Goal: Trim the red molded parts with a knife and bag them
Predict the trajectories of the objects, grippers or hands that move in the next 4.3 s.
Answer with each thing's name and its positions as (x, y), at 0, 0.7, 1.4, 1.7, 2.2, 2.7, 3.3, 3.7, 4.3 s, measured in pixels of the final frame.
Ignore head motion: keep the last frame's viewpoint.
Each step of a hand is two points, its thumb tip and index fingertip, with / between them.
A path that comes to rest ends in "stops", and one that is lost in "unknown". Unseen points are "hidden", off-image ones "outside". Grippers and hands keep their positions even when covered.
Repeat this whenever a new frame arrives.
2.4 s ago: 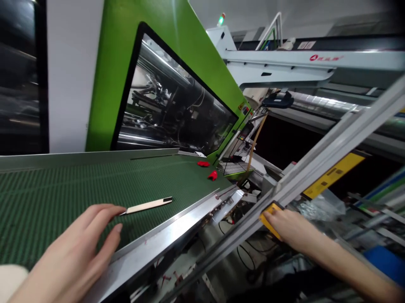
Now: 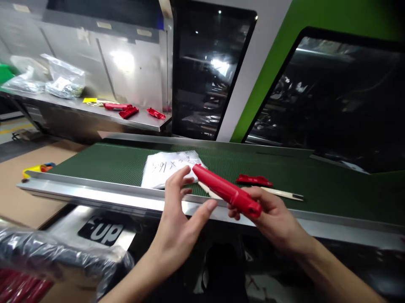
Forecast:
craft knife with cream handle: (282, 194) (274, 193) (220, 266) (215, 274) (216, 274) outside outside outside (233, 289)
red molded plastic part: (227, 191) (203, 295) outside outside outside outside outside (187, 295) outside
left hand: (210, 197)/(197, 169) (207, 245)/(212, 249) (199, 281)/(213, 286) (197, 285)/(211, 291) (196, 285)/(212, 296) (194, 277)/(206, 283) (191, 260)/(201, 267) (186, 247)/(197, 255) (209, 283)/(201, 275)
right hand: (244, 213)/(234, 204) (274, 193)/(270, 192) (245, 285)/(220, 267) (240, 296)/(216, 274) (240, 291)/(218, 272) outside outside unknown

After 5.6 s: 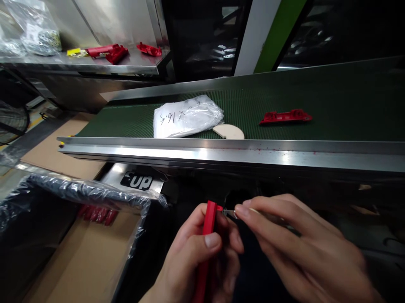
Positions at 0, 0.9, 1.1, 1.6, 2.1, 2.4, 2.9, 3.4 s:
craft knife with cream handle: (254, 212) (254, 217) (257, 218) (269, 199) (271, 210) (271, 209) (242, 220) (225, 255)
red molded plastic part: (206, 251) (209, 254) (209, 254) (225, 262) (203, 277) (204, 279) (193, 257) (192, 212)
left hand: (212, 229)/(225, 226) (211, 235)/(230, 229) (212, 238)/(231, 231) (223, 269)/(243, 256) (202, 237)/(227, 257) (213, 247)/(253, 285) (199, 204)/(234, 209) (178, 176)/(199, 167)
right hand: (263, 228)/(237, 214) (265, 232)/(239, 218) (264, 234)/(239, 221) (266, 217)/(245, 199) (268, 229)/(237, 226) (265, 222)/(241, 221) (272, 237)/(246, 225) (231, 270)/(205, 258)

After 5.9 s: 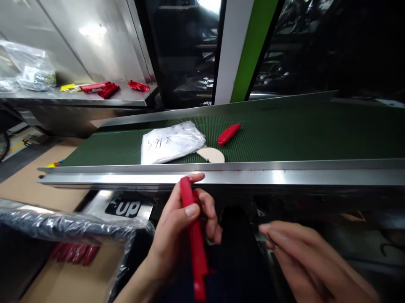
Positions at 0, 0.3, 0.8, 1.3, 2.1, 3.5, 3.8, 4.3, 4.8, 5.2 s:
craft knife with cream handle: (258, 226) (217, 222) (203, 232) (202, 236) (224, 294) (236, 244) (241, 249) (236, 253) (245, 241) (252, 251)
red molded plastic part: (194, 236) (202, 271) (200, 283) (201, 286) (192, 253) (195, 293) (195, 294) (197, 297) outside outside
left hand: (200, 204)/(204, 178) (201, 229)/(211, 237) (190, 242)/(205, 252) (190, 242)/(203, 255) (182, 219)/(192, 227) (213, 270)/(214, 270) (209, 271)/(215, 273) (201, 276)/(210, 277) outside (199, 261)/(226, 285)
right hand: (278, 250)/(268, 237) (246, 238)/(221, 223) (233, 245)/(210, 230) (229, 248)/(207, 234) outside/(205, 300) (251, 256)/(224, 243) (248, 262)/(221, 248) (246, 265)/(222, 254) (253, 253)/(229, 238) (254, 269)/(225, 261)

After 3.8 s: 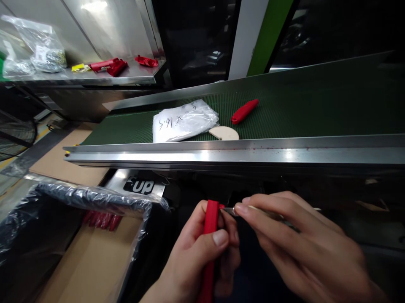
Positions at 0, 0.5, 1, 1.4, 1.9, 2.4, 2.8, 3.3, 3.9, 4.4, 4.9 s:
craft knife with cream handle: (259, 211) (254, 214) (264, 202) (271, 212) (270, 210) (269, 212) (256, 189) (214, 258) (276, 115) (287, 121) (287, 121)
red molded plastic part: (209, 252) (210, 254) (220, 261) (214, 266) (214, 267) (216, 271) (214, 274) (189, 216) (178, 218) (175, 218) (171, 218)
left hand: (224, 230)/(229, 234) (216, 234)/(225, 236) (224, 256)/(234, 256) (214, 223)/(242, 242) (214, 223)/(237, 240) (214, 222)/(243, 244) (212, 223)/(256, 270) (179, 182)/(196, 172) (175, 193)/(181, 183) unknown
right hand: (264, 226)/(237, 212) (262, 228)/(238, 217) (268, 219)/(245, 204) (270, 232)/(240, 223) (272, 232)/(243, 224) (270, 231)/(242, 220) (276, 208)/(257, 194) (231, 266)/(206, 261) (275, 117)/(266, 118) (196, 126)/(200, 122) (195, 107)/(201, 109)

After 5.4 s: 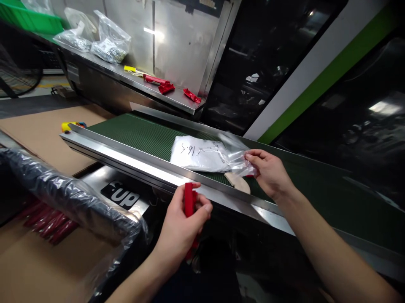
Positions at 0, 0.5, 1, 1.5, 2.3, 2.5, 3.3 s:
red molded plastic part: (190, 219) (214, 238) (210, 253) (205, 260) (210, 256) (215, 258) (260, 262)
small clear plastic bag: (235, 154) (239, 232) (240, 243) (231, 246) (231, 276) (233, 273) (225, 265)
small clear plastic bag: (238, 158) (259, 213) outside outside outside outside hidden
left hand: (215, 201)/(201, 187) (236, 216)/(221, 204) (231, 230)/(214, 216) (223, 238)/(206, 224) (221, 272)/(221, 246) (220, 276)/(224, 250) (213, 249)/(210, 251)
right hand: (244, 155)/(246, 155) (254, 210)/(255, 200) (302, 278)/outside (241, 263)/(228, 264) (236, 279)/(247, 300) (236, 278)/(247, 301) (292, 299)/(289, 289)

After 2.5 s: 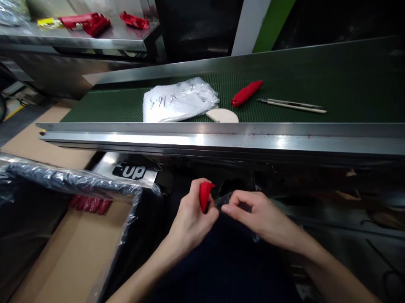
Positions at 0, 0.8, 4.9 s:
red molded plastic part: (205, 194) (241, 186) hidden
small clear plastic bag: (256, 237) hidden (219, 188)
left hand: (212, 206)/(212, 187) (204, 189)/(203, 191) unknown
right hand: (224, 205)/(238, 217) (272, 207)/(270, 200) (216, 173)/(220, 165)

